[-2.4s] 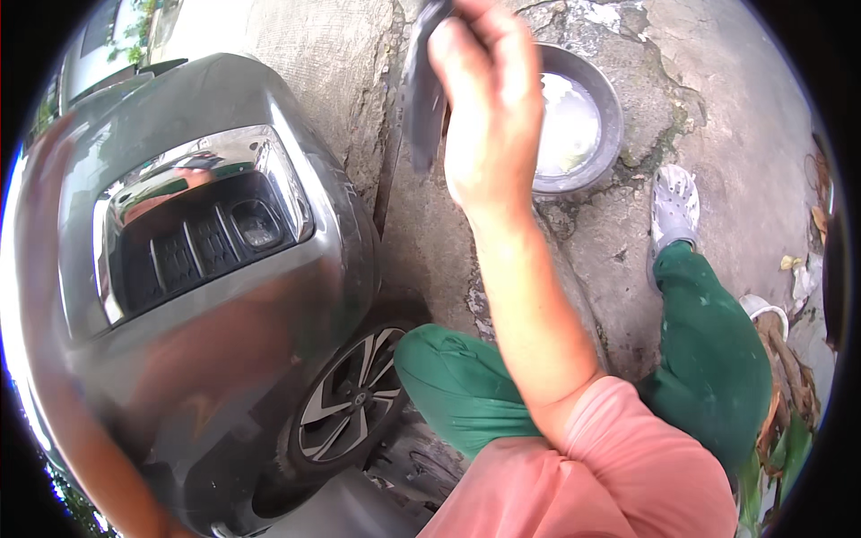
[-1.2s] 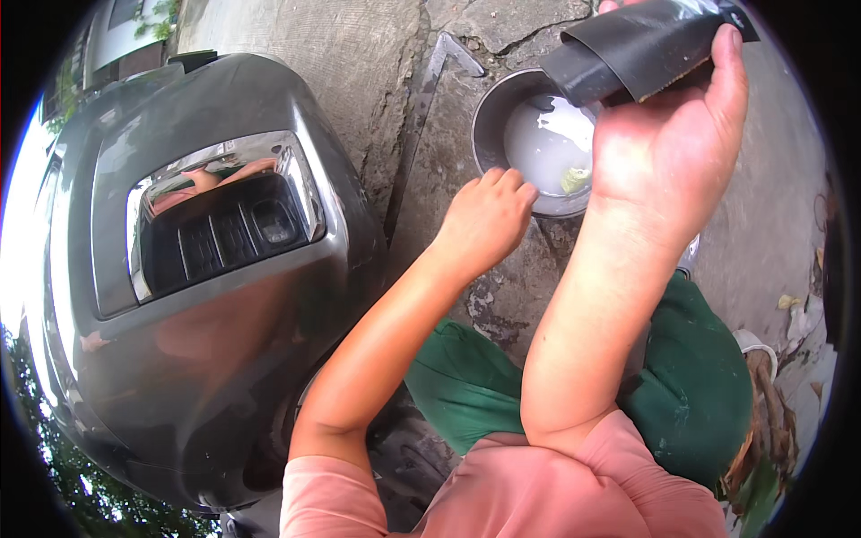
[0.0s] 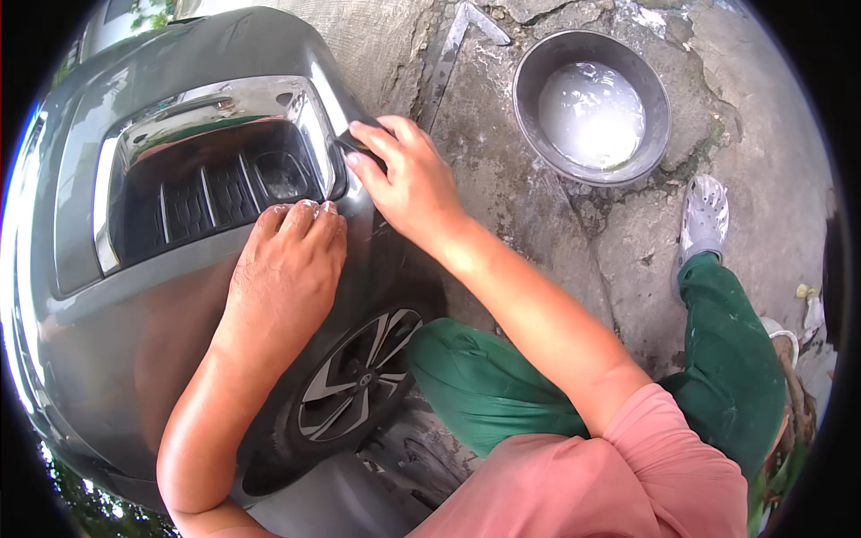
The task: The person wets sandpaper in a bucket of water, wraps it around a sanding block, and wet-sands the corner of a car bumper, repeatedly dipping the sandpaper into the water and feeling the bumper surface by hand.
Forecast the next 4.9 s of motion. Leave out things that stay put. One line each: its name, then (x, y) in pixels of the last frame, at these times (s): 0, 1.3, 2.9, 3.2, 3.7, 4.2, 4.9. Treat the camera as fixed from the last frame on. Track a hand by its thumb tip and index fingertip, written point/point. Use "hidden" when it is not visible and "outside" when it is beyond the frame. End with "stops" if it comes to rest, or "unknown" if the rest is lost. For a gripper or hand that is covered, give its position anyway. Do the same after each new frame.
black sandpaper sheet: (361, 143) (461, 140) (374, 169) (367, 131) (514, 198) (549, 201) (549, 201)
left hand: (331, 260)/(335, 222) (353, 243)/(368, 207) (342, 235)/(342, 220) (336, 234)/(334, 235) (342, 220)/(344, 218) (335, 228)/(341, 220) (351, 225)/(353, 217)
right hand: (357, 164)/(361, 132) (439, 153)/(460, 120) (390, 196)/(362, 177) (371, 164)/(351, 150) (491, 190)/(485, 172) (505, 98)/(504, 103) (566, 116)/(563, 102)

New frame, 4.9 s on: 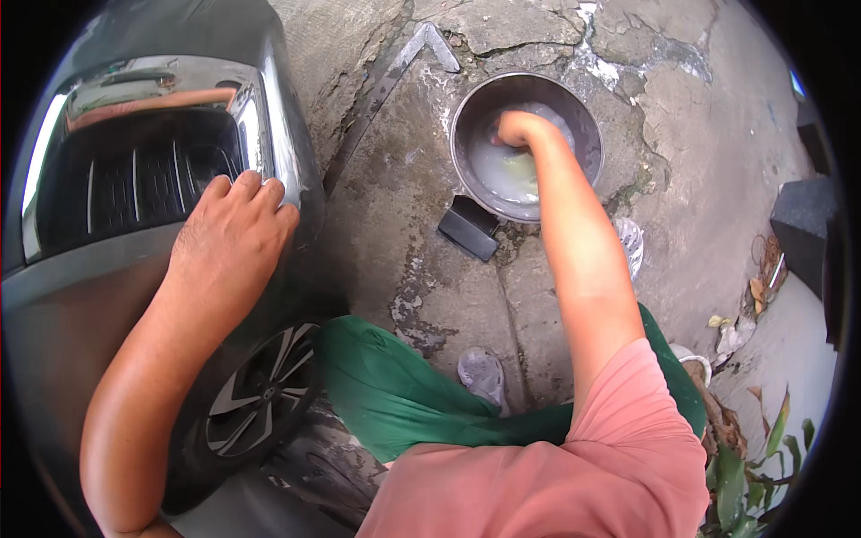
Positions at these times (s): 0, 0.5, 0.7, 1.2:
yellow-backed sandpaper sheet: hidden (537, 116) (528, 104) (465, 143)
dark sanding block: hidden hidden (553, 133) (547, 154)
left hand: (276, 230)/(279, 221) (282, 218)/(285, 208) (376, 208)/(372, 173) (447, 132)/(455, 126)
right hand: (503, 147)/(503, 132) (542, 115)/(534, 103) (548, 91)/(539, 80) (536, 119)/(555, 97)

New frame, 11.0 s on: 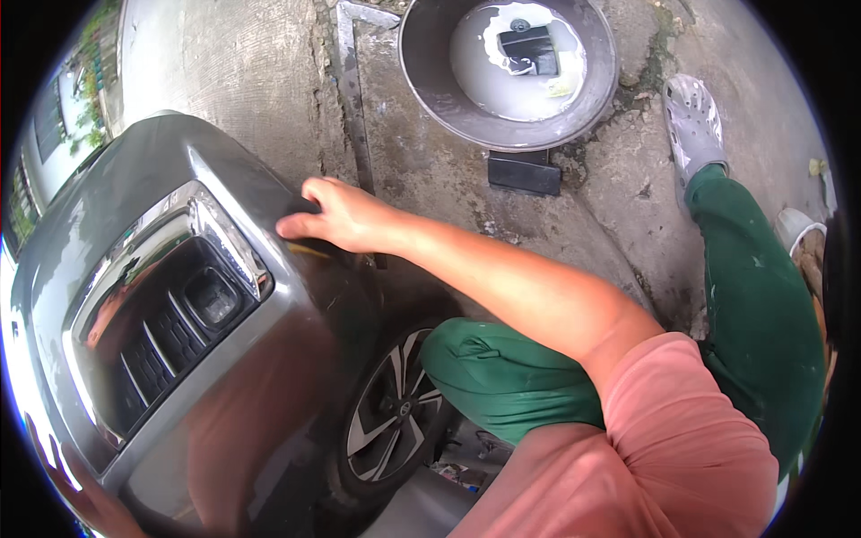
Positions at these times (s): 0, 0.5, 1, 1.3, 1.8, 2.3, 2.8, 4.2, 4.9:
black sandpaper sheet: (523, 171) (523, 171) (523, 171) (523, 171) (523, 171) (523, 171) (523, 171) (539, 89) (531, 39)
yellow-backed sandpaper sheet: (309, 242) (376, 327) (433, 63) (285, 80) (379, 6) outside (407, 25) (540, 7) hidden
right hand: (275, 234)/(312, 208) (356, 342)/(373, 302) (459, 20)/(465, 29) outside/(323, 19) outside outside outside outside outside

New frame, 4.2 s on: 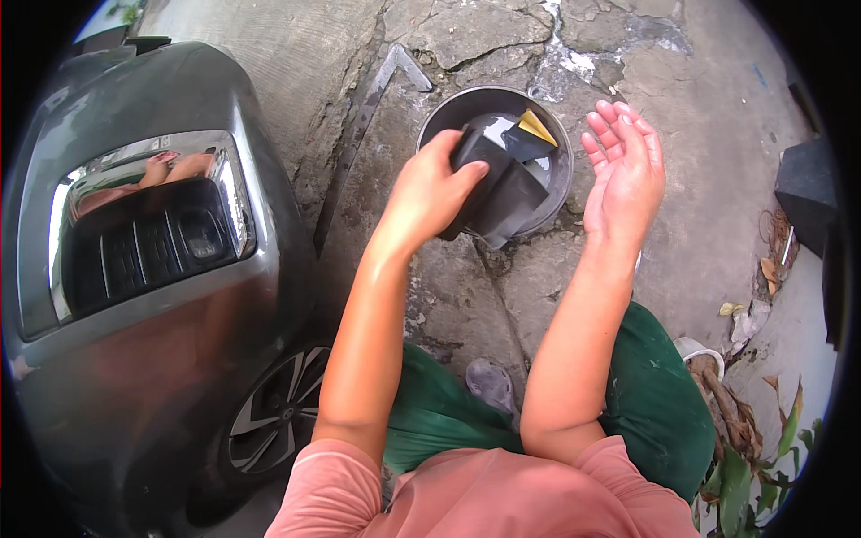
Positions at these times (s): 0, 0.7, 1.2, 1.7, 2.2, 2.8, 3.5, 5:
black sandpaper sheet: (498, 192) (512, 152) outside hidden hidden hidden hidden (68, 355)
left hand: (483, 168)/(465, 148) (509, 166)/(497, 149) unknown
right hand: (625, 115)/(616, 106) (572, 66)/(567, 62) unknown

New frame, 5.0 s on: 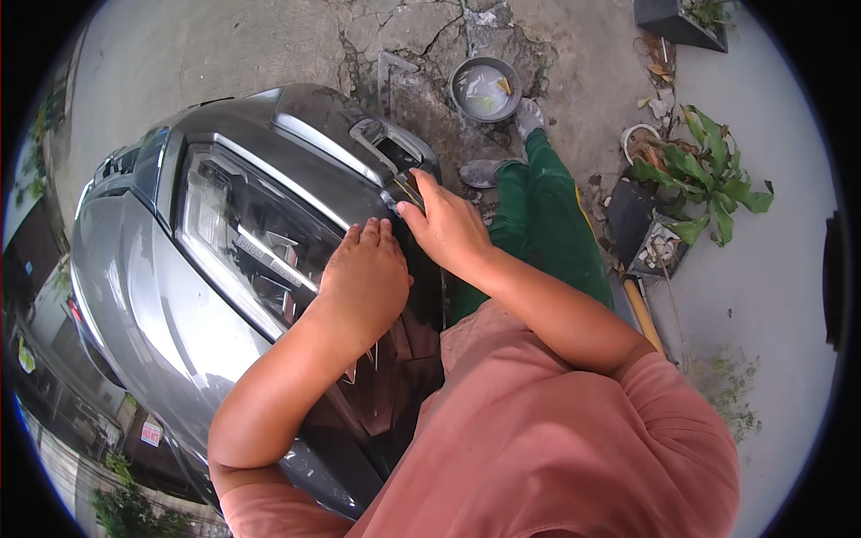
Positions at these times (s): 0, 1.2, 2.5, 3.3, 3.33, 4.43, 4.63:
black sandpaper sheet: (405, 191) (383, 179) (384, 184) (402, 190) (407, 180) (420, 197) (394, 173)
left hand: (401, 274)/(387, 233) (409, 277)/(393, 237) (397, 267)/(381, 232) (387, 257)/(372, 225) (386, 256)/(371, 223) (380, 230)/(369, 208) (350, 223)/(340, 214)
right hand: (401, 202)/(415, 166) (390, 187)/(402, 150) (387, 198)/(399, 168) (404, 212)/(415, 179) (405, 210)/(416, 176) (422, 210)/(437, 179) (400, 196)/(414, 159)

